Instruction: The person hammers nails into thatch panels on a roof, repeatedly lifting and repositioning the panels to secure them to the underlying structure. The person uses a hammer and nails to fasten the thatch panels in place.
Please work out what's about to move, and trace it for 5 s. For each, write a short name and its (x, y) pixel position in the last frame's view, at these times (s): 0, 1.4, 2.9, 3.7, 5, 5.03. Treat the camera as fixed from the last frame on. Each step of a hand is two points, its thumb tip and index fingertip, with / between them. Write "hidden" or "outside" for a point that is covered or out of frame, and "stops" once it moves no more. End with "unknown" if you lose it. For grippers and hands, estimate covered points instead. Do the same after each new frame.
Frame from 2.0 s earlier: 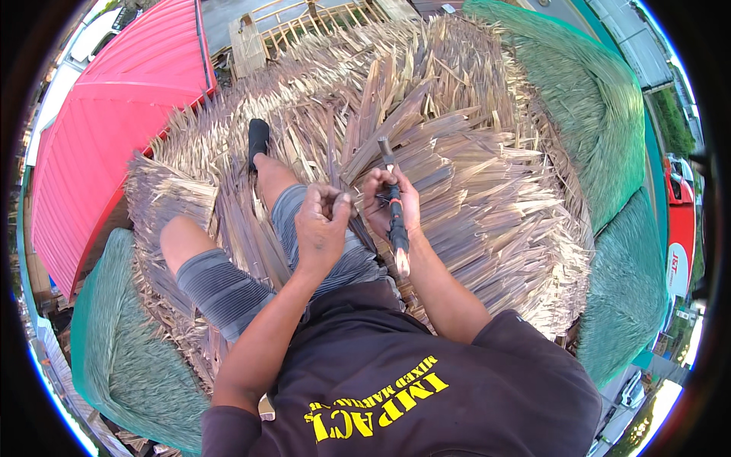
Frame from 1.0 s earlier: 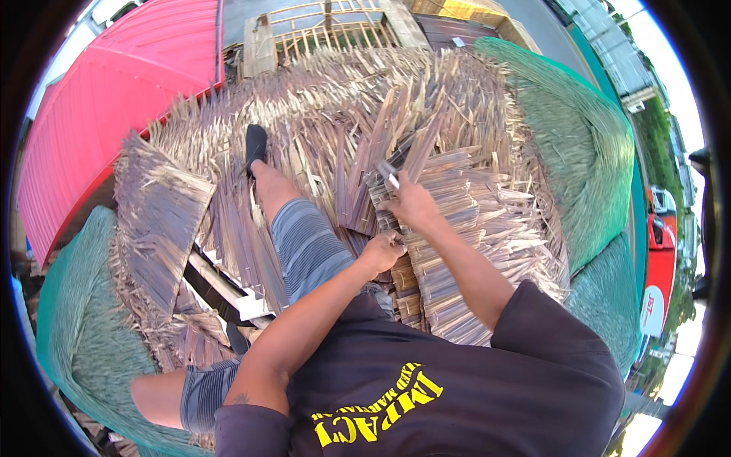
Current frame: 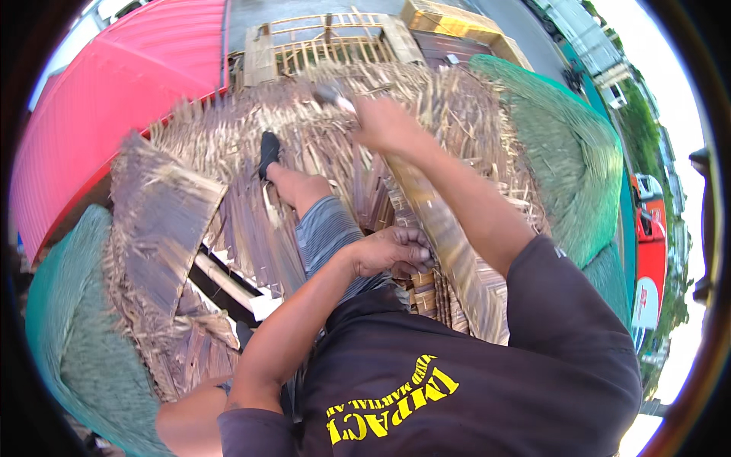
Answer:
claw hammer with black grip: (345, 105) (221, 231) (211, 235) (215, 232) (189, 270) (185, 271)
grey-brown thatch panel: (440, 223) (165, 246) (179, 250) (164, 246) (178, 253) (178, 253)
left hand: (423, 249)/(425, 249) (194, 280)/(194, 281) (210, 251)/(206, 245) (204, 249)/(200, 247) (195, 285)/(193, 284) (195, 285)/(193, 284)
right hand: (362, 130)/(359, 112) (206, 228)/(212, 235) (208, 244)/(214, 238) (210, 219)/(206, 229) (192, 275)/(202, 273) (188, 276)/(198, 274)

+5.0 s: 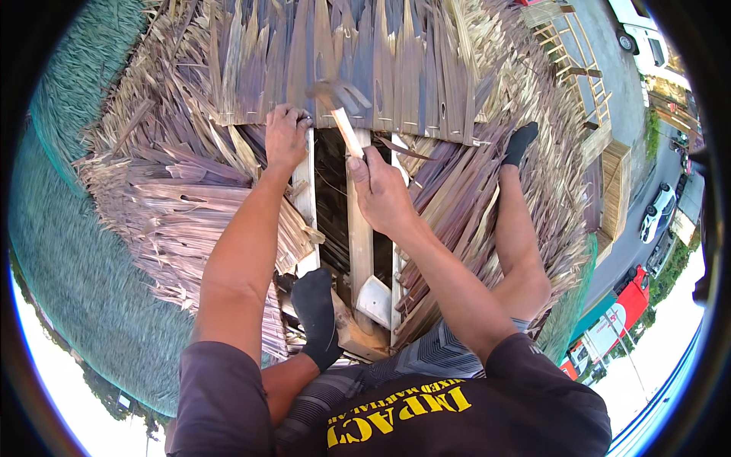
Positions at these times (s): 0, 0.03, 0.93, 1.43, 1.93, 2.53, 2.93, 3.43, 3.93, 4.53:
claw hammer with black grip: (351, 142) (349, 140) (360, 151) (361, 138) (425, 163) (413, 179) (408, 158) (387, 145) (432, 157) (538, 355)
grey-brown thatch panel: (345, 66) (344, 67) (337, 76) (346, 65) (369, 63) (370, 67) (366, 69) (390, 60) stops
left hand: (306, 121)/(305, 115) (306, 121)/(304, 116) (300, 128)/(302, 117) (297, 122)/(295, 107) (403, 172)/(402, 163) (348, 125)/(349, 119) (358, 127)/(354, 121) (340, 152)/(339, 120) (357, 135)/(356, 122) (528, 352)/(537, 349)
right hand: (353, 164)/(361, 171) (350, 163)/(358, 167) (345, 171)/(353, 162) (350, 133)/(354, 151) (434, 140)/(423, 157) (405, 169)/(406, 188) (405, 167)/(408, 169) (382, 155)/(387, 158) (425, 154)/(412, 178) (553, 346)/(542, 357)

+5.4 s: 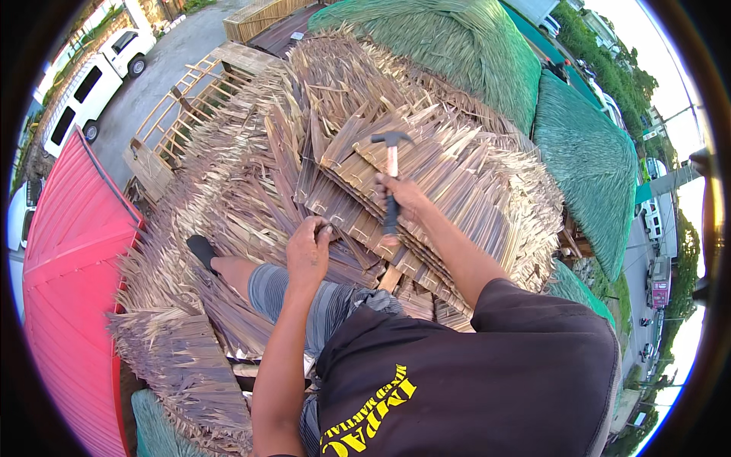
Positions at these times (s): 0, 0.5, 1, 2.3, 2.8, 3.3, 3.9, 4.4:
claw hammer with black grip: (392, 183) (405, 182) (176, 106) (231, 325) (233, 326) (227, 329) (226, 353) (226, 353)
thatch panel with yellow streaks: (445, 194) (439, 180) (253, 229) (210, 372) stops
left hand: (326, 230)/(323, 224) (332, 241)/(330, 235) (322, 268)/(326, 259) (254, 389)/(254, 389) (251, 382)/(254, 382) (237, 355)/(235, 355) stops
right hand: (377, 177)/(377, 185) (408, 192)/(415, 188) (176, 118)/(188, 100) (231, 337)/(240, 330) (232, 337)/(240, 330) (225, 339)/(234, 330) (231, 356)/(234, 348) (228, 360)/(231, 351)

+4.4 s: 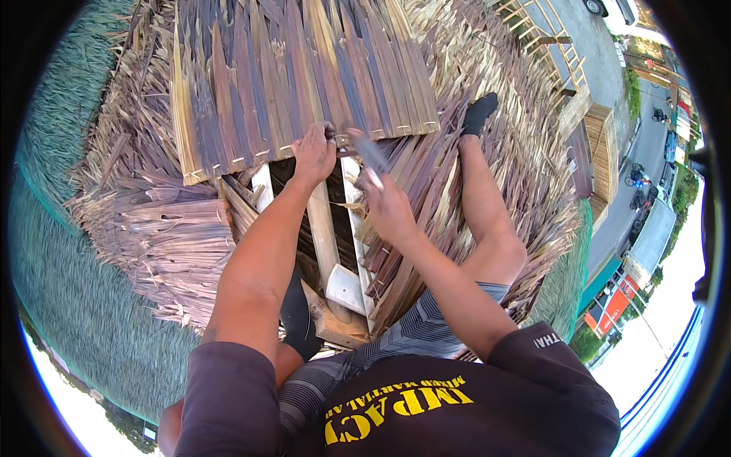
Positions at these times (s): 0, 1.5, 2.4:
claw hammer with black grip: (372, 169) (353, 172) (294, 179)
left hand: (329, 144)/(328, 128) (337, 180)/(329, 170) (264, 157)/(260, 153)
right hand: (362, 175)/(373, 176) (355, 147)/(341, 163) (297, 190)/(310, 188)

